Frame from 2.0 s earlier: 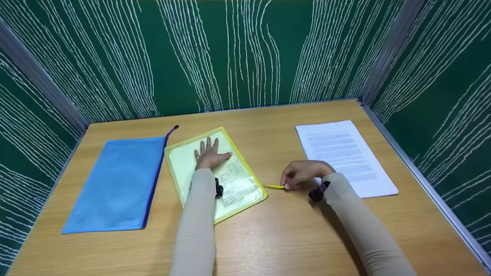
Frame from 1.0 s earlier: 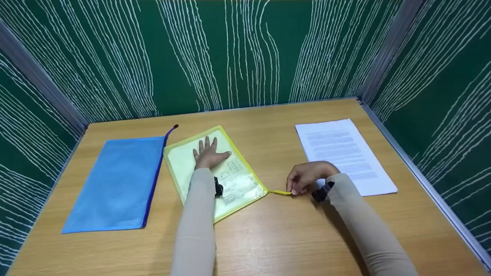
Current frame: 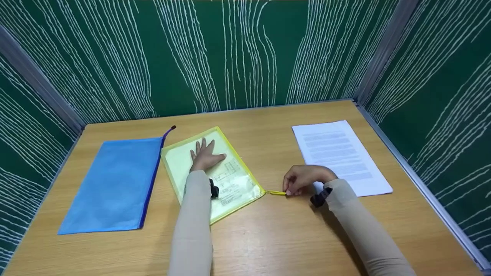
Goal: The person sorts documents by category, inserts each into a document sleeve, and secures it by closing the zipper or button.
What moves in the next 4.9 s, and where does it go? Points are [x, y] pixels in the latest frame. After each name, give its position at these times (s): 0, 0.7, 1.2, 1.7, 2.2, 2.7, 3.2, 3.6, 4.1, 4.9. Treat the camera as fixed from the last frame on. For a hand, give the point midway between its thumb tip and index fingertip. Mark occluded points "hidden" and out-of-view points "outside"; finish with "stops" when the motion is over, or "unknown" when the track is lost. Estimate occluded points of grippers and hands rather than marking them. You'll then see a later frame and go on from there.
yellow zipper document sleeve: [215, 173] [214, 175] [214, 175] [211, 175] [211, 175] [211, 175] [211, 175] [212, 173] [218, 171] [243, 164]
left hand: [229, 146] [214, 139] [192, 143] [174, 152] [176, 157] [180, 164] [180, 166] [181, 159] [190, 153] [217, 149]
right hand: [295, 192] [286, 181] [276, 161] [267, 156] [258, 162] [257, 170] [254, 170] [254, 169] [260, 165] [287, 160]

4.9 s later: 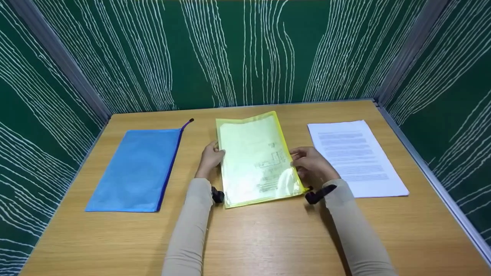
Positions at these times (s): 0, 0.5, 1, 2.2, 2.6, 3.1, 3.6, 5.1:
yellow zipper document sleeve: [256, 159] [271, 158] stops
left hand: [231, 143] [247, 150] [252, 149] [232, 142] [210, 143] [186, 149] [179, 157] [186, 159]
right hand: [300, 157] [316, 158] [322, 160] [332, 148] [354, 142] [378, 145] [386, 152] [395, 148]

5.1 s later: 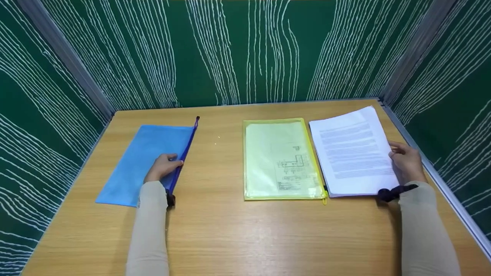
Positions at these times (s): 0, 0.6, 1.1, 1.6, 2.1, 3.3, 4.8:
blue zipper document sleeve: [150, 163] [161, 164] [173, 164] [183, 162] [191, 162] [195, 164] [203, 162]
stack of white printed papers: [355, 153] [356, 147] [343, 145] [334, 144] [323, 144] [296, 148] [276, 152]
left hand: [189, 157] [200, 154] [211, 152] [224, 152] [230, 151] [233, 150] [240, 149]
right hand: [400, 148] [401, 142] [387, 138] [374, 139] [362, 138] [336, 140] [314, 142]

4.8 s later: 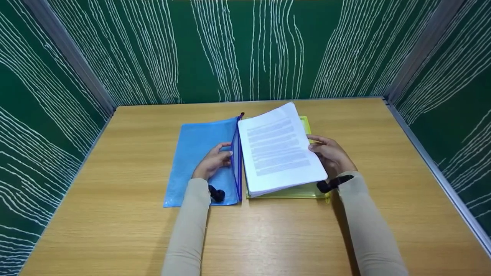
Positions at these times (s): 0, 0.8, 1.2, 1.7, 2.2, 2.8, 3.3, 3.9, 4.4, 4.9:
stack of white printed papers: [278, 150] [273, 151] [272, 151] [271, 152] [269, 154] [265, 155] [266, 155] [264, 155] stops
right hand: [317, 141] [311, 142] [310, 143] [310, 144] [308, 145] [303, 147] [301, 148] [298, 149] [293, 150] [288, 150]

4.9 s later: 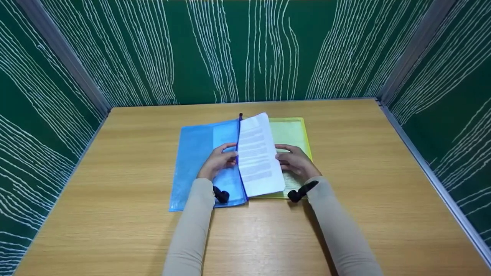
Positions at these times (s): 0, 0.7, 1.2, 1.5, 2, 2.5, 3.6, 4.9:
stack of white printed papers: [257, 156] [254, 156] [252, 157] [250, 157] [248, 157] [247, 158] stops
right hand: [284, 150] [276, 151] [271, 152] [267, 152] [264, 152] [260, 153] [255, 155] [254, 158]

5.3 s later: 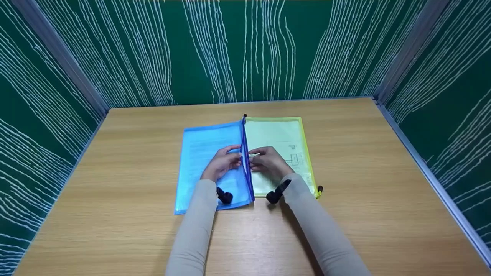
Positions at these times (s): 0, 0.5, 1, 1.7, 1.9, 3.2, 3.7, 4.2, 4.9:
left hand: [252, 148] [256, 150] [251, 142] [247, 138] [247, 141] unknown
right hand: [259, 156] [267, 152] [273, 144] [271, 139] [270, 138] [258, 119] [254, 122] [261, 124] [265, 127]

